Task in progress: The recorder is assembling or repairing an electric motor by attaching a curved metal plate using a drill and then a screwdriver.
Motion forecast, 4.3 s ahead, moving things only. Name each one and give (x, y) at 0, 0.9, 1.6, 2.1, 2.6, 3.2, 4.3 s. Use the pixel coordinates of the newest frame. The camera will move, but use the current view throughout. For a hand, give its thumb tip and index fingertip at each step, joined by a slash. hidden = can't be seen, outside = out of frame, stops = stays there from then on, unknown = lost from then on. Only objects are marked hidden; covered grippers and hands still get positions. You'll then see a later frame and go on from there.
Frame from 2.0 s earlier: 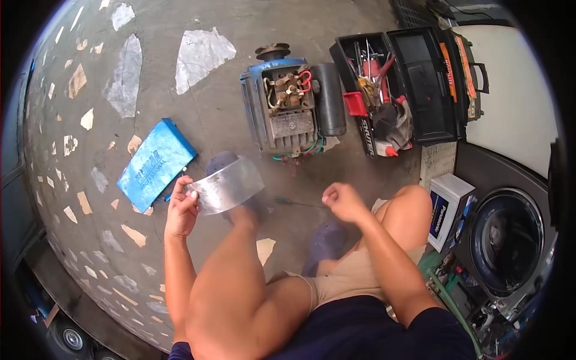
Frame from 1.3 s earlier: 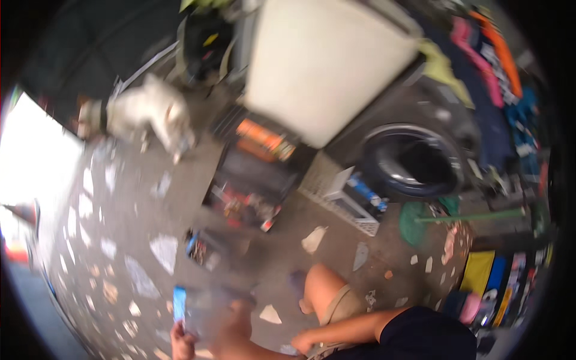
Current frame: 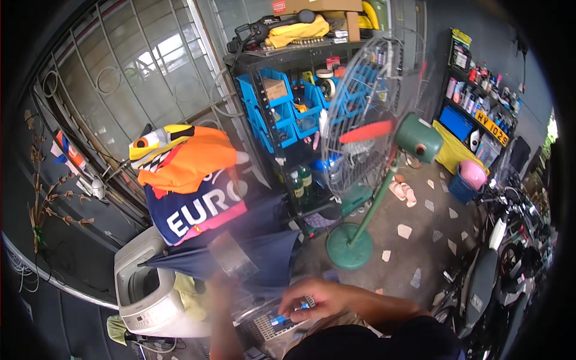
green standing fan: (398, 148) hidden (408, 155) (410, 158) (421, 164) (401, 150) (398, 143)
left hand: (234, 277)/(231, 276) (323, 131)/(323, 125) (353, 115)/(337, 101) (337, 111)/(335, 108) (345, 114)/(336, 114) (334, 117)/(319, 113) (310, 122)/(303, 109)

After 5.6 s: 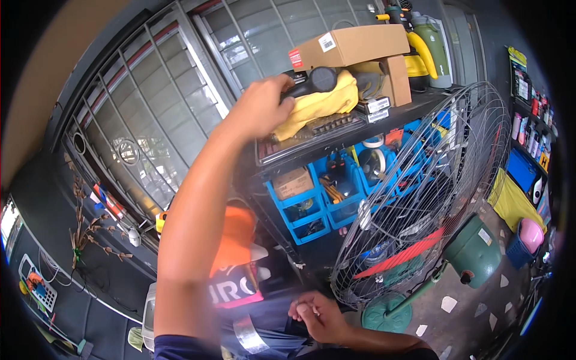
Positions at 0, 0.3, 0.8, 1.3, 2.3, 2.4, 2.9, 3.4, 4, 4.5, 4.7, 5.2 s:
cordless drill: (306, 85) (305, 84) (275, 72) (182, 135) outside hidden hidden outside outside outside outside outside
thin drill bit: hidden hidden hidden (244, 100) outside outside outside outside outside outside outside hidden
left hand: (291, 101)/(290, 84) (299, 101)/(294, 82) (265, 90)/(260, 76) (181, 156)/(174, 146) outside unknown
right hand: (299, 307)/(295, 303) (303, 317)/(302, 312) (309, 316)/(305, 313) (304, 298)/(300, 293) outside outside outside outside outside outside outside outside

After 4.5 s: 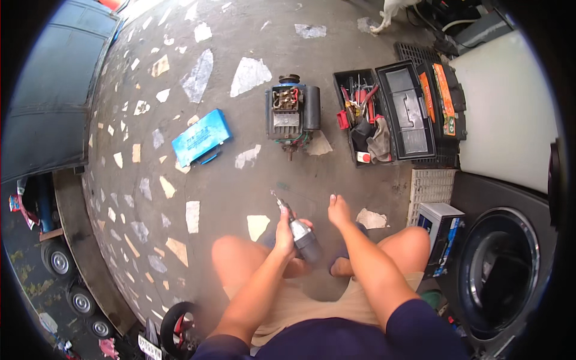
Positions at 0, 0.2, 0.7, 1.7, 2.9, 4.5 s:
cordless drill: (303, 240) (300, 212) (307, 215) (322, 229) (339, 256) (322, 299)
thin drill bit: hidden hidden hidden hidden (334, 193) (351, 234)
thin drill bit: (274, 193) (267, 175) hidden hidden (295, 192) hidden
left hand: (282, 206)/(297, 214) (275, 182)/(289, 189) (290, 164)/(296, 179) (313, 172)/(320, 180) (336, 196)/(331, 198) (341, 238)/(349, 250)
right hand: (331, 192)/(336, 194) (324, 203)/(327, 182) (302, 227)/(310, 212) (312, 228)/(318, 226) (325, 252)/(331, 253) (343, 263)/(341, 268)

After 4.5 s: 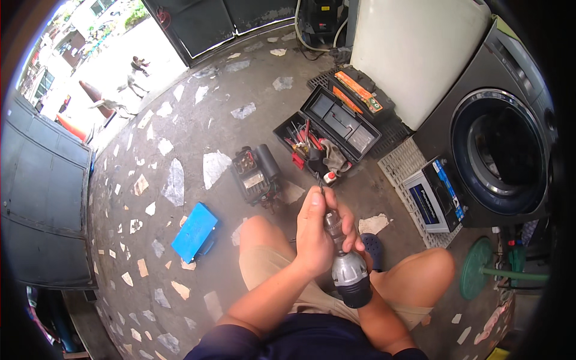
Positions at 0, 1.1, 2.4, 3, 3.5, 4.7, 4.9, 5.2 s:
cordless drill: (350, 274) (352, 269) (364, 266) (364, 270) (361, 272) (360, 278) (358, 279) (345, 278)
thin drill bit: (320, 184) (318, 180) (316, 175) (321, 179) (319, 181) (327, 199) (326, 201) (319, 204)
left hand: (313, 191)/(331, 202) (316, 188)/(333, 191) (314, 177)/(334, 192) (318, 183)/(335, 196) (318, 187)/(335, 198) (340, 222)/(360, 216) (361, 226)/(355, 241) (351, 225)/(343, 241)
right hand: (352, 239)/(352, 243) (354, 240)/(351, 242) (347, 265)/(352, 258) (350, 261)/(350, 258) (337, 260)/(343, 261) (359, 260)/(354, 257) (360, 264)/(354, 262) (353, 255)/(349, 260)

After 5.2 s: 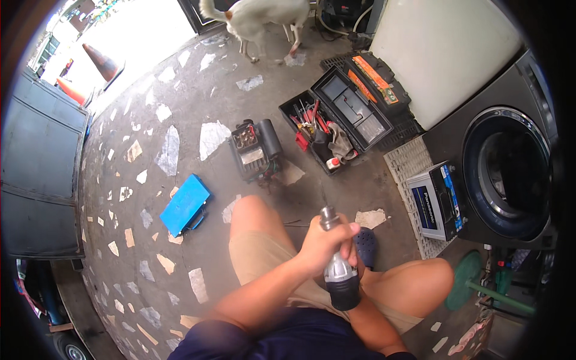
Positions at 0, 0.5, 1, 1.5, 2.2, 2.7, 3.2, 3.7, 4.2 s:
cordless drill: (340, 277) (334, 249) (341, 243) (412, 219) (447, 240) (412, 247) (419, 201) (412, 222) (380, 222)
thin drill bit: (323, 193) (318, 184) (318, 189) (379, 163) (443, 175) hidden hidden hidden (341, 170)
left hand: (357, 223)/(346, 239) (340, 214)/(342, 208) (325, 209)/(341, 215) (264, 207)/(256, 202) (346, 170)/(339, 165) (449, 147)/(454, 129) unknown
right hand: (350, 252)/(345, 256) (323, 252)/(325, 246) (325, 251)/(332, 241) (392, 228)/(393, 219) (425, 242)/(427, 235) (397, 244)/(397, 244) (419, 181)/(408, 188) (406, 210)/(400, 213) (358, 230)/(360, 224)

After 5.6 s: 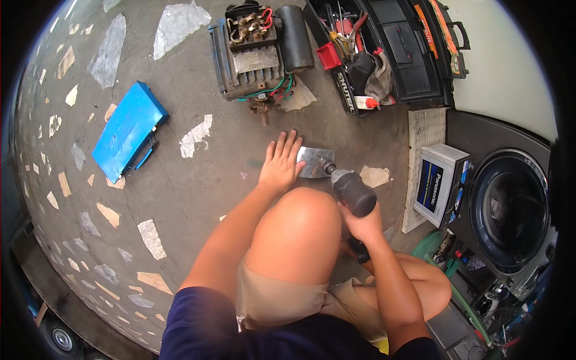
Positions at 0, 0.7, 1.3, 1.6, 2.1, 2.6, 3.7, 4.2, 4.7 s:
cordless drill: (353, 193) (347, 197) (368, 188) (368, 188) (360, 189) (351, 186) stops
left hand: (305, 163)/(300, 137) (314, 175)/(300, 137) (313, 182)/(300, 141) unknown

